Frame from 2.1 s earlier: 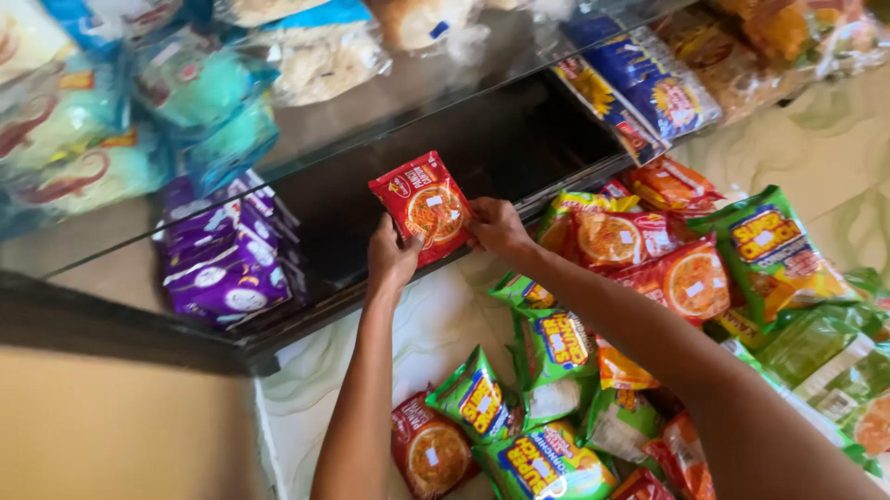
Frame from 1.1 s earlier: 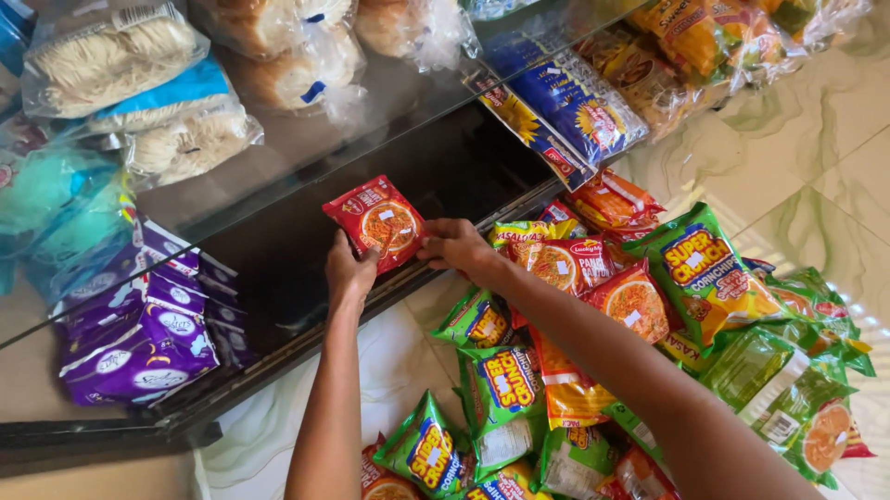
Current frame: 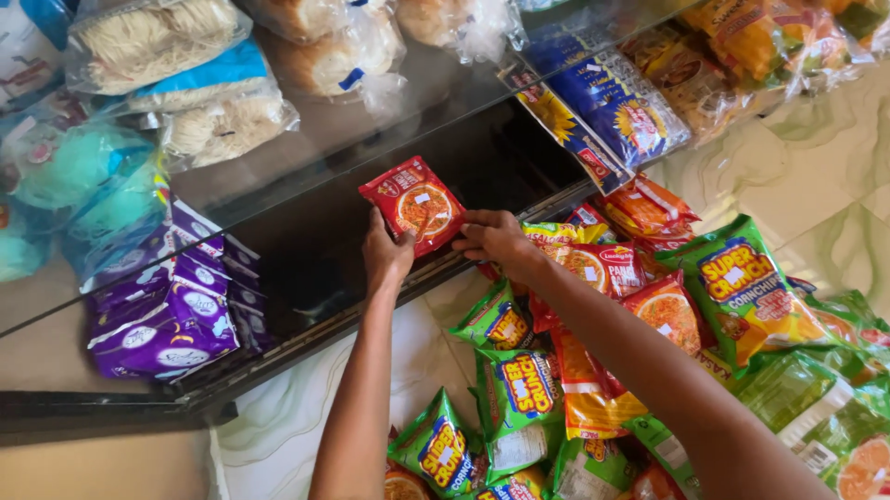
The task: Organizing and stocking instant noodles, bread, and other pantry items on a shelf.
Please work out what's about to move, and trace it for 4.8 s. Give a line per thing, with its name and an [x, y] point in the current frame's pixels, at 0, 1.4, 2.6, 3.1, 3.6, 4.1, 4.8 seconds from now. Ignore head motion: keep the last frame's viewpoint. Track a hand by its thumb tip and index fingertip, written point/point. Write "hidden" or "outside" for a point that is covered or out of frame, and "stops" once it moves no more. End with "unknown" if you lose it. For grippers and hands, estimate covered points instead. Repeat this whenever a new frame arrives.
red Pancit Canton noodle packet: [413, 206] [275, 223] [280, 231] [278, 232] [257, 244] stops
left hand: [412, 230]/[373, 204] [311, 265]/[304, 217] [300, 275]/[265, 232] [301, 278]/[251, 235] [340, 254]/[306, 210] [525, 196]/[492, 154] [680, 124]/[657, 140]
right hand: [465, 225]/[463, 214] [364, 251]/[366, 232] [313, 249]/[309, 224] [306, 252]/[307, 224] [353, 228]/[354, 192] [557, 164]/[569, 126] [833, 92]/[804, 114]

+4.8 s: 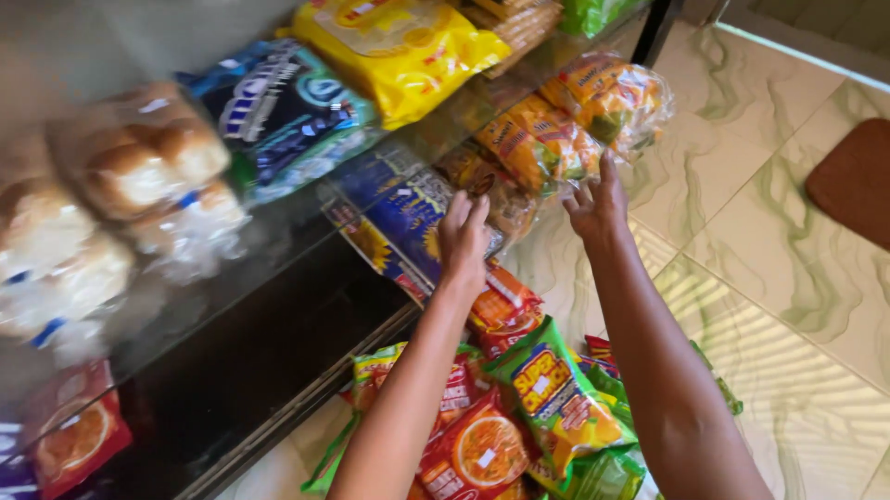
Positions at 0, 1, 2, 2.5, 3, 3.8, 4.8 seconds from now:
bundle of yellow sweet corn snack packs: [540, 143] [466, 189] [321, 327] [316, 320] stops
blue snack packs with sunflower logo: [403, 211] [403, 211] [403, 211] [399, 220] [403, 212] [508, 162] [517, 150]
left hand: [480, 210]/[473, 221] [460, 225]/[439, 205] [318, 344]/[248, 332] [398, 243]/[387, 242] [417, 240]/[412, 232] [507, 188]/[505, 180] [459, 177]/[447, 179]
right hand: [609, 155]/[605, 168] [540, 210]/[526, 189] [476, 266]/[487, 244] [464, 238]/[453, 245] [441, 234]/[450, 234] [541, 185]/[545, 177] [542, 154]/[541, 163]

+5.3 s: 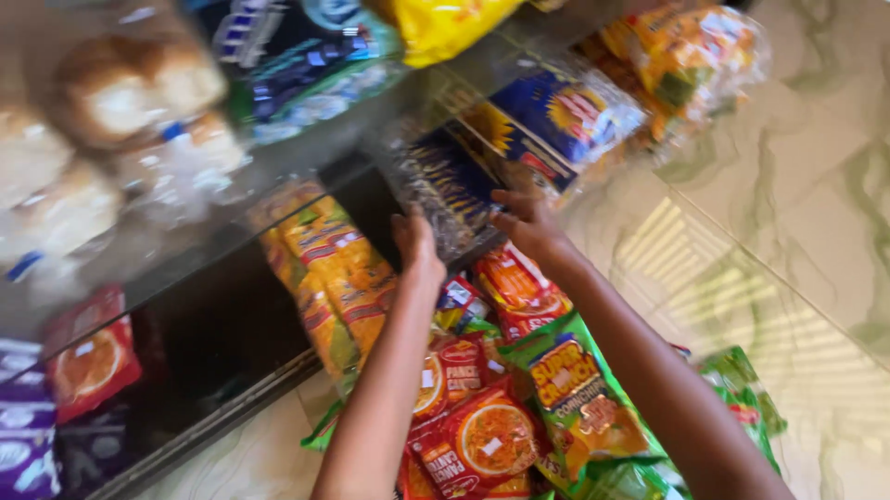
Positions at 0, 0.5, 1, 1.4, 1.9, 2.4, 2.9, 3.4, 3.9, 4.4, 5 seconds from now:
bundle of yellow sweet corn snack packs: [331, 278] [331, 278] [331, 278] [331, 278] [331, 278] [331, 278] [331, 278] [368, 272] [421, 254] [486, 205] [484, 196]
dark blue and clear sunflower seed pack: [445, 187] [446, 202] [487, 190] [563, 126] [612, 68] [597, 67] [601, 58] [619, 89] stops
left hand: [417, 205]/[406, 212] [433, 220]/[431, 225] [461, 210]/[446, 190] [536, 167]/[515, 141] [595, 99]/[551, 99] [544, 94]/[522, 99] [466, 168]/[421, 123] [348, 264]/[331, 261] [408, 241]/[388, 225] [466, 195]/[434, 174] [461, 189]/[420, 188]
right hand: [494, 217]/[494, 196] [489, 211]/[496, 214] [536, 190]/[543, 170] [619, 137]/[628, 115] [641, 107]/[674, 72] [567, 133]/[601, 84] [571, 116]/[615, 59] [660, 202]/[678, 171] [494, 303]/[489, 256] [555, 247]/[553, 219] [550, 236]/[550, 220]

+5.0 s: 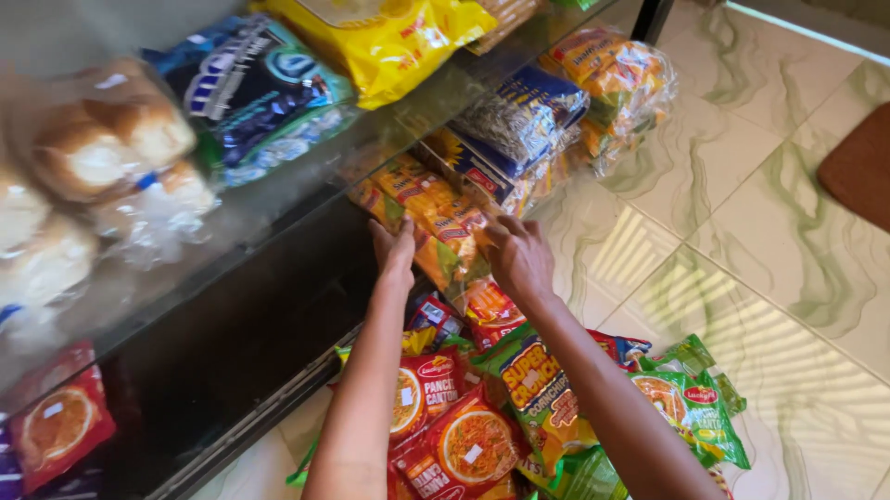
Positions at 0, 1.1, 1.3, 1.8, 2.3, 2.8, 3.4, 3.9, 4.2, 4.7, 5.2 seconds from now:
red Pancit Canton noodle packet: [459, 450] [459, 450] [459, 450] [459, 450] [472, 449] outside outside outside outside outside outside
bundle of yellow sweet corn snack packs: [428, 219] [407, 278] [361, 288] stops
left hand: [409, 216]/[373, 219] [316, 334]/[281, 303] [300, 346]/[266, 308] [296, 443]/[272, 394] [355, 486]/[346, 437] outside outside outside outside outside outside
right hand: [485, 247]/[484, 233] [453, 312]/[464, 262] [402, 329]/[399, 275] [344, 451]/[319, 406] [406, 459]/[394, 435] outside outside outside outside outside outside

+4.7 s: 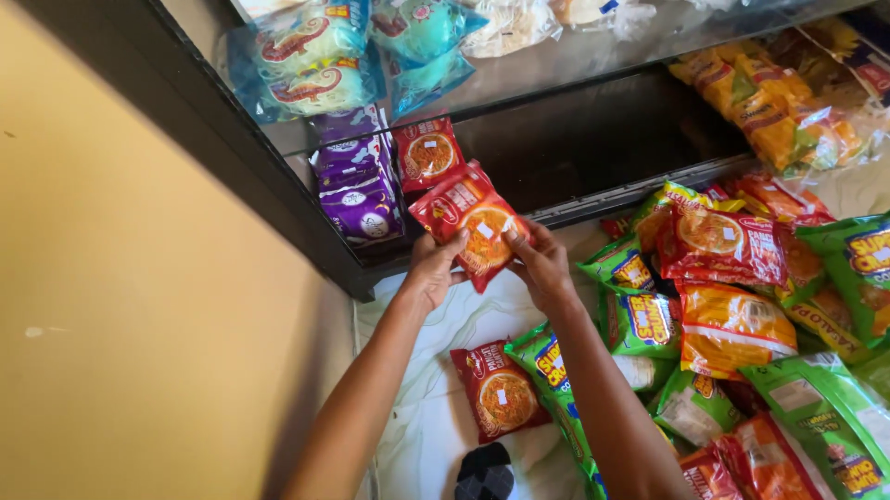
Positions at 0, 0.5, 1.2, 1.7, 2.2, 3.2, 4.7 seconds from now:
red Pancit Canton noodle packet: [428, 153] [428, 153] [428, 153] [428, 153] [425, 165] [473, 170] [455, 163]
red Pancit Canton noodle packet: [471, 225] [471, 217] [454, 236] [452, 240] [444, 243] [450, 218] [459, 191]
left hand: [466, 231]/[464, 226] [418, 219]/[415, 214] [405, 220]/[417, 227] [402, 229]/[417, 229] [395, 233]/[408, 234] [403, 207]/[415, 208] [462, 207]/[415, 167]
right hand: [509, 235]/[507, 224] [503, 228]/[505, 212] [510, 197]/[493, 214] [500, 198]/[509, 229] [473, 170]/[472, 161] [498, 177]/[529, 147] [471, 215]/[495, 143]

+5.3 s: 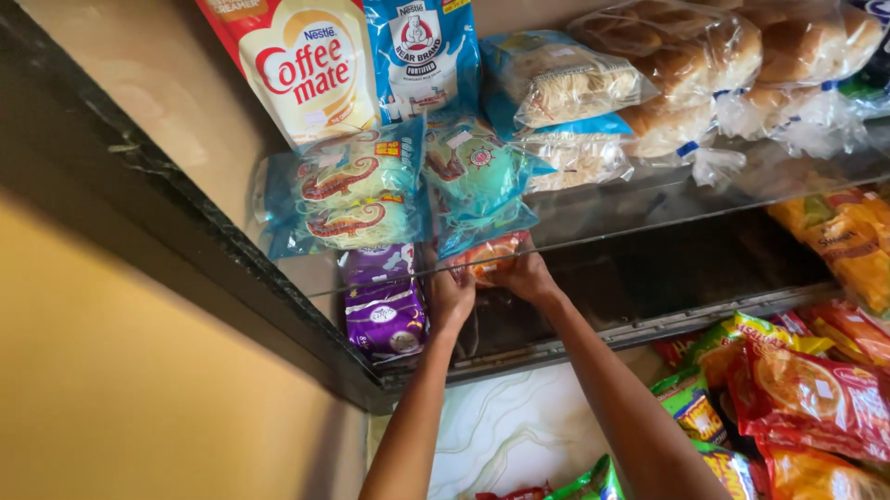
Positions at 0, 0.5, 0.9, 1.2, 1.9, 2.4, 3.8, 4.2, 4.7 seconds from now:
red Pancit Canton noodle packet: [480, 247] hidden hidden hidden hidden [453, 217] stops
red Pancit Canton noodle packet: [485, 261] hidden hidden hidden hidden [455, 224] stops
left hand: [469, 267]/[451, 240] [459, 255]/[451, 264] [463, 246]/[456, 236] [455, 236]/[445, 228] [462, 267]/[444, 234] [463, 269]/[432, 228] [499, 331]/[512, 309] [578, 404]/[584, 384] [537, 409]/[543, 388]
right hand: [482, 273]/[494, 235] [468, 255]/[472, 247] [464, 245]/[465, 232] [460, 238]/[458, 226] [463, 239]/[478, 217] [464, 248]/[472, 220] [590, 310]/[577, 266] outside/[780, 487] [588, 477]/[570, 456]

